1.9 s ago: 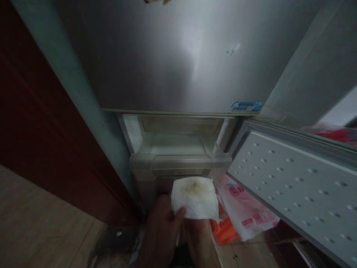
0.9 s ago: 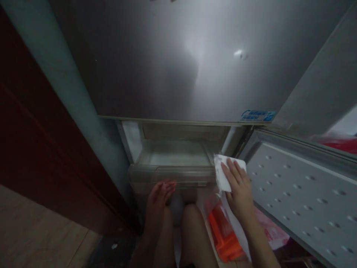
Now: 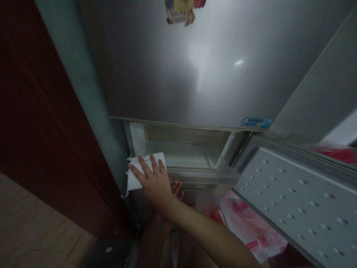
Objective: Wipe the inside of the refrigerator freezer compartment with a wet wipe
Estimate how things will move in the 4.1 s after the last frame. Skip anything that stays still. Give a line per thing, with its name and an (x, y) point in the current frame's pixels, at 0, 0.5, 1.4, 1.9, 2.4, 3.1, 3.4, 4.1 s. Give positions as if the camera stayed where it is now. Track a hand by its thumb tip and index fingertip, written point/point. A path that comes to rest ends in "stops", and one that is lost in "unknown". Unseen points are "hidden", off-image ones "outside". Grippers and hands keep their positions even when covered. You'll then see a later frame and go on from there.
white wet wipe: (146, 171) (176, 176) (211, 176) (148, 173) (167, 177) (226, 181) (191, 181) (155, 177)
right hand: (143, 179)/(132, 165) (178, 183)/(163, 171) (209, 184)/(199, 168) (145, 184)/(133, 170) (168, 187)/(153, 176) (226, 190)/(216, 176) (192, 190)/(183, 173) (157, 186)/(143, 174)

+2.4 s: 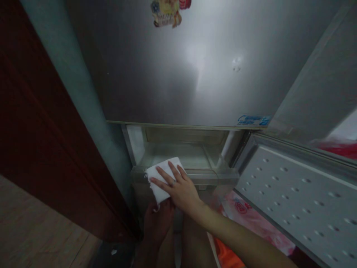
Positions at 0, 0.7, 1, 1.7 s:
white wet wipe: (165, 179) (226, 181) (190, 182) (153, 179)
right hand: (167, 189)/(151, 179) (226, 190)/(214, 176) (191, 191)/(181, 174) (156, 189)/(141, 177)

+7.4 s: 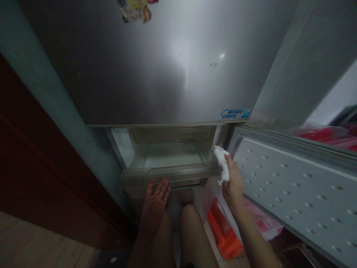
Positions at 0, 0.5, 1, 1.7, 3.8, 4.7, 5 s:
white wet wipe: (223, 163) (201, 171) (235, 180) (215, 170) (135, 211) (131, 196) (130, 192)
left hand: (157, 193)/(154, 178) (157, 193)/(154, 178) (156, 192)/(155, 180) (157, 192)/(154, 179) (132, 216)/(130, 215) unknown
right hand: (224, 173)/(228, 157) (204, 179)/(198, 163) (232, 184)/(234, 169) (211, 181)/(206, 171) (166, 208)/(164, 203) (197, 177)/(192, 161) (196, 177)/(192, 163)

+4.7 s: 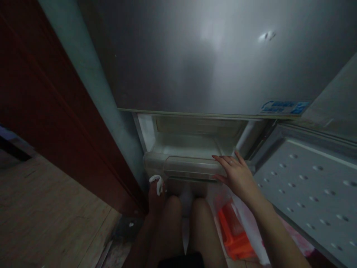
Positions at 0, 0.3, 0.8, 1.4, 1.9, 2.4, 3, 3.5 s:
white wet wipe: (151, 179) (150, 176) (155, 183) (155, 183) (161, 179) (157, 173) (159, 181) (156, 183)

